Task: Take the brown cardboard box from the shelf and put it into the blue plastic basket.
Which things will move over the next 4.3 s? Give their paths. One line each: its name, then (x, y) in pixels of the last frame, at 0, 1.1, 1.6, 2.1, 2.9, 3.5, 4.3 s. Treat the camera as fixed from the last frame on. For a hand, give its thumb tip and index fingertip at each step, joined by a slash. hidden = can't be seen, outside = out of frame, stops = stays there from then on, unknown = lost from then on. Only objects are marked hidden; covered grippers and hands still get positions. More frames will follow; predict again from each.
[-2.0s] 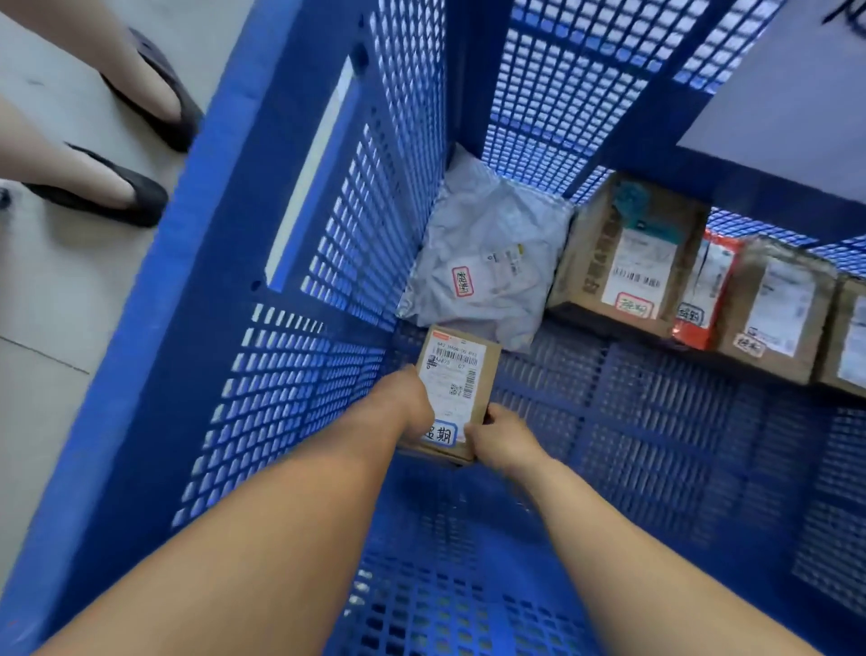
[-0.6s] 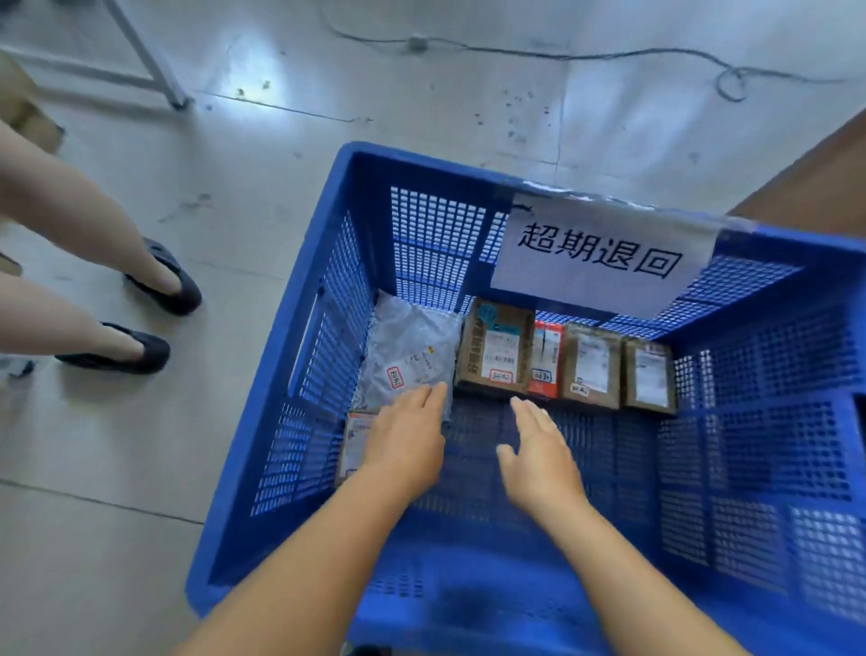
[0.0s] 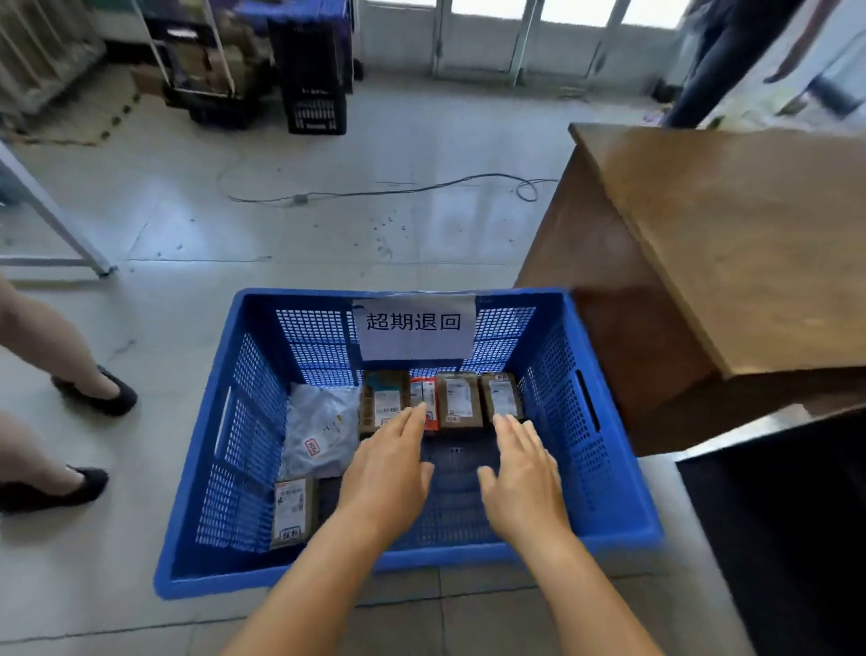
left hand: (435, 450)/(421, 387) outside unknown
right hand: (483, 455)/(503, 401) outside unknown

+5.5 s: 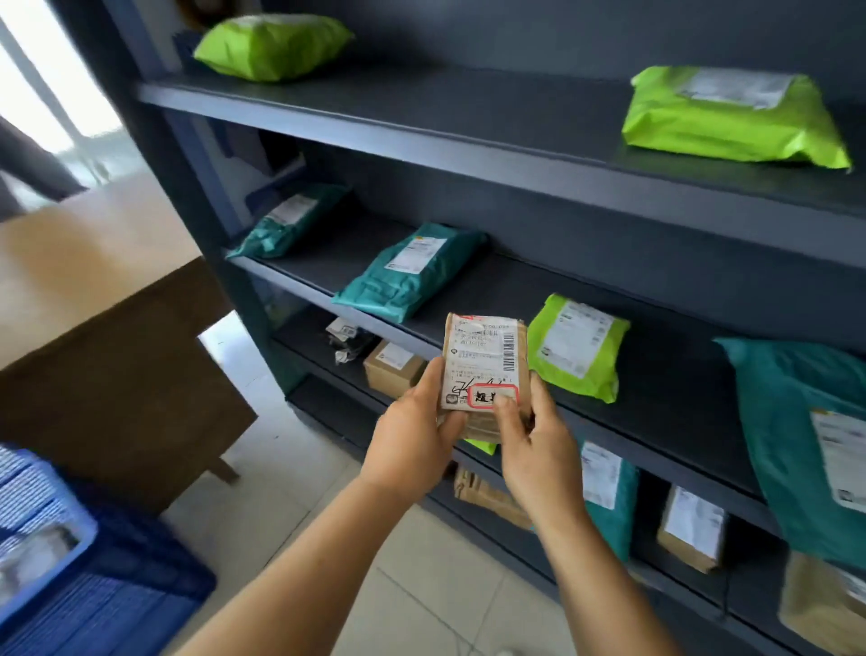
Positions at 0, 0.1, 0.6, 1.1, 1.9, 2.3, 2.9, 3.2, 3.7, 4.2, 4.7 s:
small cardboard box with scribbled label and red-bordered sticker: (484, 368) (421, 391) outside outside outside outside outside outside outside outside outside
left hand: (463, 408)/(450, 346) (398, 438)/(379, 371) outside outside outside outside outside outside outside outside outside
right hand: (500, 395)/(521, 366) (435, 421)/(457, 385) outside outside outside outside outside outside outside outside outside

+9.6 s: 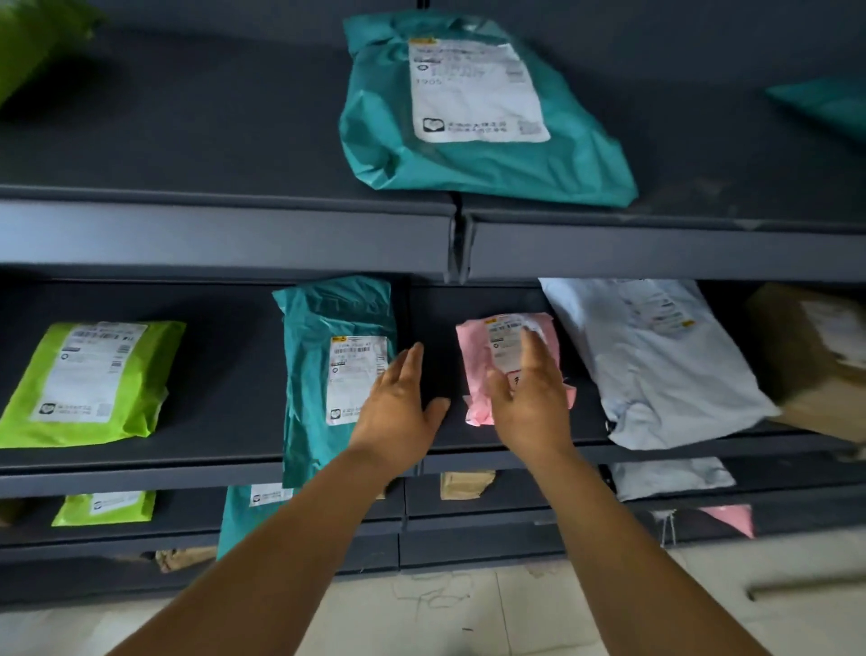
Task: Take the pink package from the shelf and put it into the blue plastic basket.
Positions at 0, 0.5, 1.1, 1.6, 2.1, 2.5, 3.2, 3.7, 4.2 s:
pink package with white label: (503, 363) (517, 365) (498, 350) (350, 371) outside hidden hidden hidden hidden
left hand: (443, 392)/(412, 334) (509, 398)/(477, 347) (479, 396)/(456, 345) (334, 442)/(291, 381) outside unknown
right hand: (491, 368)/(524, 327) (548, 372)/(572, 345) (529, 371)/(527, 333) (394, 392)/(381, 335) outside unknown

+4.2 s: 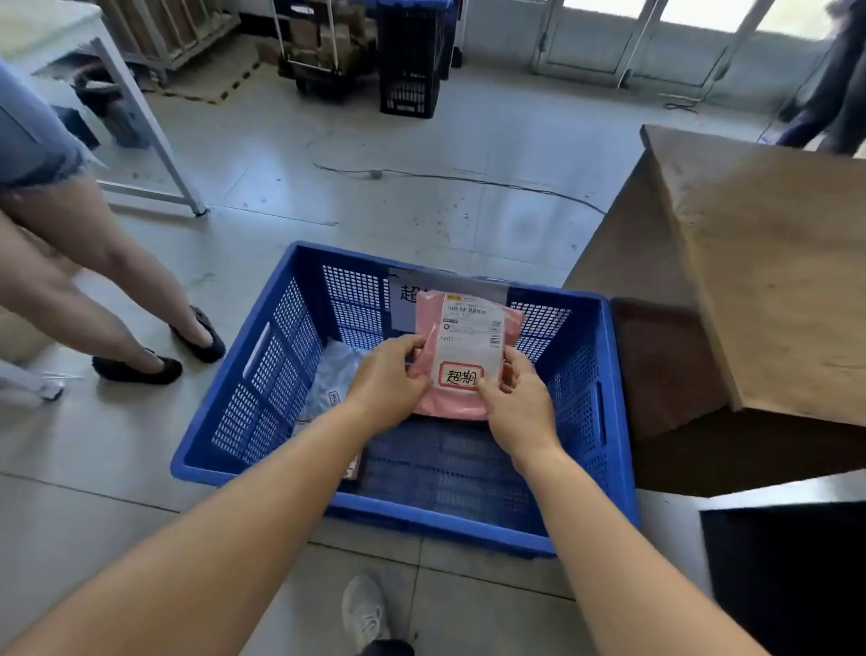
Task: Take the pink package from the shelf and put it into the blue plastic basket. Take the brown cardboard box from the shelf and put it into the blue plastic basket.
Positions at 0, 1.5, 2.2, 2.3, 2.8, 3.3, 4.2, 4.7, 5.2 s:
pink package with white label: (464, 354) (394, 429) (401, 413) (401, 413) hidden hidden hidden hidden hidden
left hand: (427, 373)/(434, 342) (381, 445)/(384, 442) (394, 426)/(388, 405) (402, 415)/(396, 391) (462, 346)/(461, 308) (608, 370)/(633, 316) unknown
right hand: (479, 376)/(489, 343) (402, 445)/(402, 437) (421, 422)/(435, 409) (428, 411)/(442, 396) (493, 359)/(516, 334) (644, 406)/(695, 381) unknown

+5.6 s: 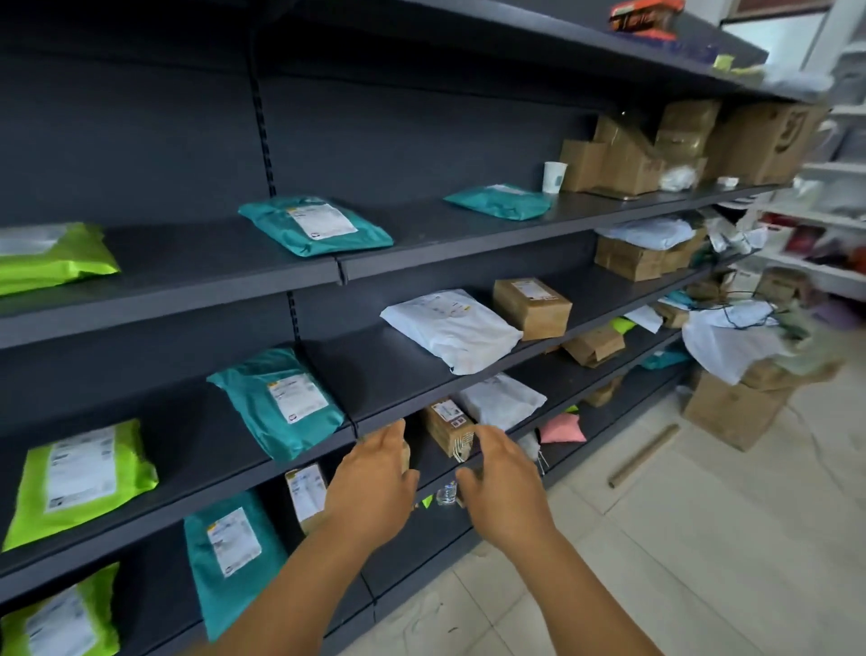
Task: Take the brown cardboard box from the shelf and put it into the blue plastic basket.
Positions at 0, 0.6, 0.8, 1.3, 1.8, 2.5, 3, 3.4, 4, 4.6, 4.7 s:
larger brown cardboard box with white label: (532, 307) (532, 307) (532, 307) (532, 307) (532, 307) (532, 307) (531, 307) (531, 303) (503, 296) (450, 386) (440, 426)
left hand: (417, 458)/(397, 405) (478, 373)/(461, 345) (478, 359)/(460, 333) (467, 344)/(442, 319) (464, 362)/(443, 338) (465, 340)/(442, 315) (539, 303)/(511, 297) (540, 298)/(514, 295) (525, 298)/(499, 293) (496, 404)/(469, 396) (497, 447)/(454, 451)
right hand: (458, 465)/(472, 425) (513, 369)/(522, 346) (517, 348)/(522, 328) (493, 328)/(500, 304) (483, 345)/(486, 327) (492, 324)/(489, 303) (553, 297)/(561, 284) (559, 293)/(550, 298) (537, 281)/(526, 283) (499, 359)/(477, 366) (496, 390)/(470, 400)

